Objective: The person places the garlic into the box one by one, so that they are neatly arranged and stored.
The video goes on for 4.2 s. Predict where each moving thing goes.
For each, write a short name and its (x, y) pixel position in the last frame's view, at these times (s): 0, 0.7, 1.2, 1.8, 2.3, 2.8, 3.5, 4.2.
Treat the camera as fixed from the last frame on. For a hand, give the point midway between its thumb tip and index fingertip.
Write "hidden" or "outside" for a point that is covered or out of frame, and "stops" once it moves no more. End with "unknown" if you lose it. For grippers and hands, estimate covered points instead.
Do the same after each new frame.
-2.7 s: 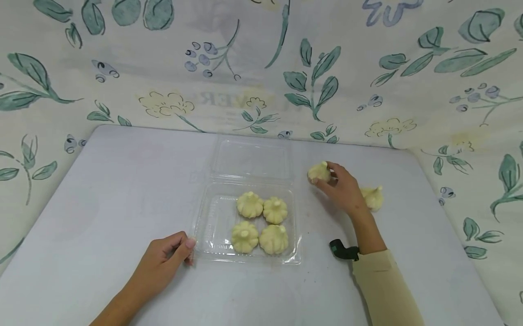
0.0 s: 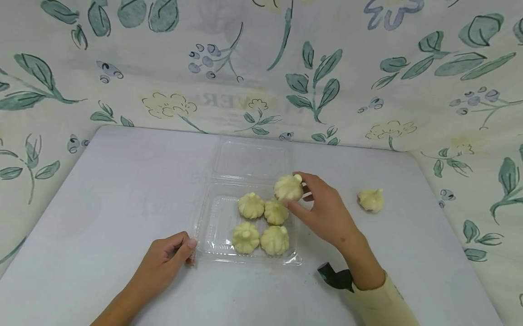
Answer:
garlic bulb: (288, 188) (273, 201) (268, 206) (264, 209) (261, 213) (260, 214) (257, 218) (257, 218)
right hand: (283, 190) (267, 203) (263, 206) (259, 211) (256, 214) (255, 215) (252, 218) (252, 218)

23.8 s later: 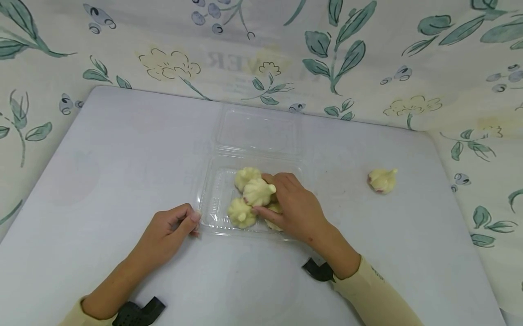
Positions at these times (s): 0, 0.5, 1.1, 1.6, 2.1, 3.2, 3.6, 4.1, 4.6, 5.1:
garlic bulb: (258, 192) (259, 192) (262, 194) (261, 199) (257, 203) (252, 211) stops
garlic bulb: (242, 213) (242, 213) (242, 213) (228, 211) stops
right hand: (253, 194) (253, 194) (256, 194) (256, 199) (254, 203) (276, 187) (319, 170) (391, 165) (379, 179) (375, 181)

